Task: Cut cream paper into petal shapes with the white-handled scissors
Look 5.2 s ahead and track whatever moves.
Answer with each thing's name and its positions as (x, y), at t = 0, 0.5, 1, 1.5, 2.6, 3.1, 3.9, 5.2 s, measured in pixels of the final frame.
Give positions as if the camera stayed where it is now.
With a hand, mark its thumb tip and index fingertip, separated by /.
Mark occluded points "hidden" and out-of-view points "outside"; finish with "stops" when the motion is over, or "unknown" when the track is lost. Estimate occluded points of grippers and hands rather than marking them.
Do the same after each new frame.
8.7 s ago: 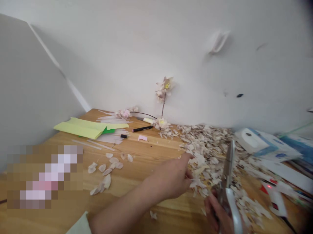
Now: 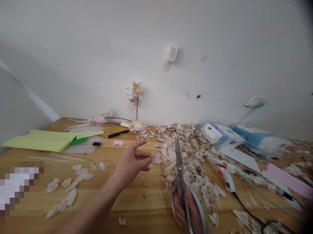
white-handled scissors: hidden (188, 178) (179, 177) (177, 176) stops
cream paper petal: (156, 159) (163, 182) (158, 189) (157, 188) (158, 192) (158, 189) stops
left hand: (156, 160)/(147, 143) (168, 184)/(156, 168) (163, 186)/(156, 178) (160, 186)/(153, 178) (162, 192)/(156, 179) (161, 189)/(155, 175) (160, 189)/(155, 175) (159, 187)/(153, 172)

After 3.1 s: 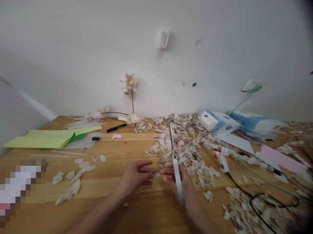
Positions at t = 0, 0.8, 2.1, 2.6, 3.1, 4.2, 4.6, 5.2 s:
white-handled scissors: (175, 161) (172, 161) (173, 161) (171, 163) (176, 160) (219, 164) (237, 172) (197, 161)
cream paper petal: (157, 175) (156, 175) (156, 174) (105, 166) (100, 171) stops
left hand: (158, 173)/(153, 163) (156, 174)/(152, 163) (155, 172)/(151, 160) (103, 162)/(100, 150) (67, 233)/(79, 208) (209, 225)/(212, 218) outside (198, 201)/(195, 179)
right hand: (163, 175)/(168, 168) (163, 176)/(167, 169) (162, 176)/(168, 168) (163, 177)/(168, 170) (167, 175)/(171, 168) (208, 177)/(212, 171) (222, 181)/(226, 177) (198, 171)/(199, 165)

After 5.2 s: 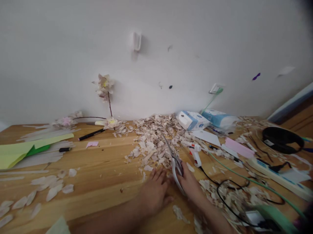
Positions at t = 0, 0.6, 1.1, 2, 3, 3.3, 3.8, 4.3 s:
white-handled scissors: (175, 161) (175, 162) (161, 150) (161, 156) (159, 159) (155, 160) (161, 159) (163, 157)
cream paper piece: hidden (160, 175) (147, 164) (144, 167) (145, 171) (144, 169) (145, 171) (147, 167)
left hand: (175, 201)/(173, 179) (157, 179)/(161, 174) (144, 170)/(148, 166) (145, 166)/(143, 168) (149, 172)/(150, 177) (148, 171)/(149, 177) (149, 174)/(150, 176) (147, 168)/(146, 173)
right hand: (176, 171)/(176, 165) (174, 172)/(176, 169) (151, 161)/(155, 158) (147, 169)/(153, 164) (147, 169)/(153, 165) (145, 171)/(151, 167) (147, 167)/(155, 165) (150, 166)/(156, 164)

